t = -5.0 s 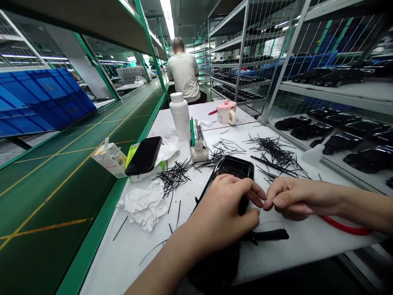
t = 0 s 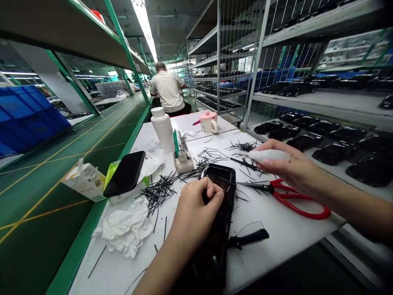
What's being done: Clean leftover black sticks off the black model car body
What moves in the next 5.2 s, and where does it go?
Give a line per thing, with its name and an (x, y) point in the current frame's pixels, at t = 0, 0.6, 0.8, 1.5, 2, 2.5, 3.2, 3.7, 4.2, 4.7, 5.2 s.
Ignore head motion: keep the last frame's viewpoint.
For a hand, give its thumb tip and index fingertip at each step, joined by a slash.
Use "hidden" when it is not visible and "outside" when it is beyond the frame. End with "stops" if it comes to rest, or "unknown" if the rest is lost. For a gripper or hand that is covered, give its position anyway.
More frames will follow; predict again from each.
small white glue bottle: (270, 156) (247, 190) (246, 191) (246, 191) (251, 184) (271, 165) (282, 154) stops
black tweezers: (247, 164) (247, 164) (247, 164) (247, 164) (247, 164) (247, 164) (247, 164) (247, 164) (245, 158) (250, 158) (256, 160)
left hand: (220, 193)/(206, 199) (221, 193)/(209, 198) (222, 192)/(210, 198) (222, 193)/(210, 199) (221, 193)/(209, 200) (221, 190)/(208, 199) (225, 193)/(215, 204) (226, 195)/(217, 205) (229, 199)/(219, 207) stops
right hand: (260, 161)/(259, 154) (232, 204)/(238, 209) (230, 203)/(238, 209) (230, 204)/(238, 209) (238, 187)/(243, 197) unknown

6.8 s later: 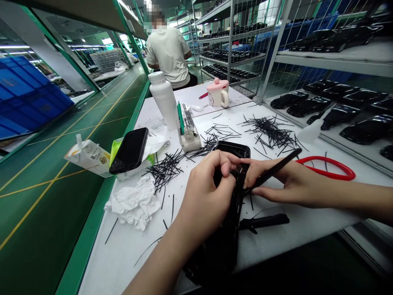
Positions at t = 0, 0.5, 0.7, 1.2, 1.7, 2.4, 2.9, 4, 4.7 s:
black model car body: (222, 213) (222, 213) (222, 213) (222, 214) (223, 216) (220, 217) (215, 222) (218, 217) (221, 217)
black tweezers: (272, 170) (274, 169) (274, 169) (271, 170) (279, 160) (283, 154) (273, 157) stops
thin black stick: hidden hidden hidden hidden hidden hidden hidden (206, 92) (252, 167)
left hand: (229, 177)/(225, 180) (229, 178)/(224, 180) (229, 177)/(224, 179) (230, 177)/(225, 181) (230, 178)/(224, 180) (228, 177)/(222, 179) (226, 177)/(219, 181) (228, 182)/(238, 174) (228, 173)/(233, 165)
right hand: (252, 194)/(250, 193) (253, 191)/(252, 192) (252, 191)/(252, 192) (251, 193)/(250, 196) (251, 187)/(252, 190) (259, 176)/(263, 177) (256, 149)/(261, 147) (212, 61)/(224, 69) (258, 158)/(268, 165)

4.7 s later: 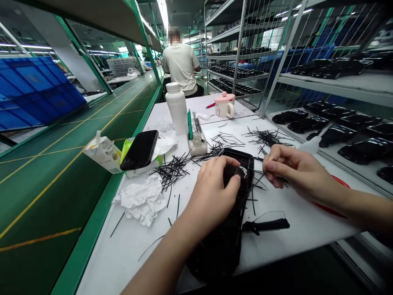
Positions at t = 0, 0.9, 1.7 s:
black model car body: (226, 216) (227, 213) (220, 200)
thin black stick: (257, 171) (257, 169) (209, 126)
left hand: (235, 176)/(239, 169) (236, 176)/(241, 169) (276, 231)/(257, 179)
right hand: (263, 163)/(272, 171) (262, 166)/(269, 173) (215, 112)/(225, 117)

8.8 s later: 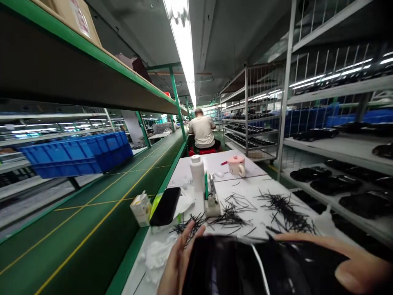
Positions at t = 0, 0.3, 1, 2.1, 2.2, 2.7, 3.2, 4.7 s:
black model car body: (264, 266) (254, 285) (249, 270) (264, 281) (256, 279) (254, 283) (251, 284) (265, 272)
black tweezers: hidden hidden (299, 235) (305, 241) (306, 242) (302, 290) (269, 262) (299, 235)
left hand: (185, 235)/(196, 221) (192, 258)/(197, 247) (252, 240)/(247, 244) outside/(223, 261) outside/(225, 259) outside/(225, 255) outside/(227, 267) (247, 292)/(253, 293)

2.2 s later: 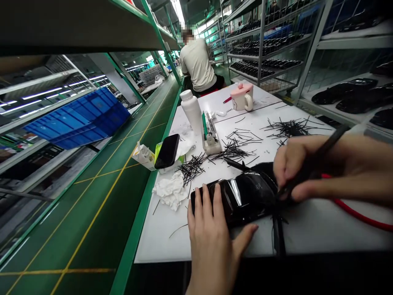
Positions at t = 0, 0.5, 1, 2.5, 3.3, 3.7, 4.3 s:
black model car body: (246, 197) (243, 200) (240, 201) (254, 194) (236, 199) stops
black tweezers: (313, 162) (292, 205) (260, 185) (304, 157) (304, 157) (304, 157) hidden
left hand: (245, 221)/(218, 186) (234, 217)/(217, 184) (234, 219)/(218, 192) (235, 208)/(240, 209) (236, 197)/(215, 196) (236, 190)/(216, 193) (242, 195)/(223, 198)
right hand: (291, 190)/(290, 183) (267, 226)/(275, 223) (245, 210)/(254, 208) (290, 159)/(295, 158) (264, 149)/(265, 155) (262, 153)/(264, 156) (239, 188)/(245, 188)

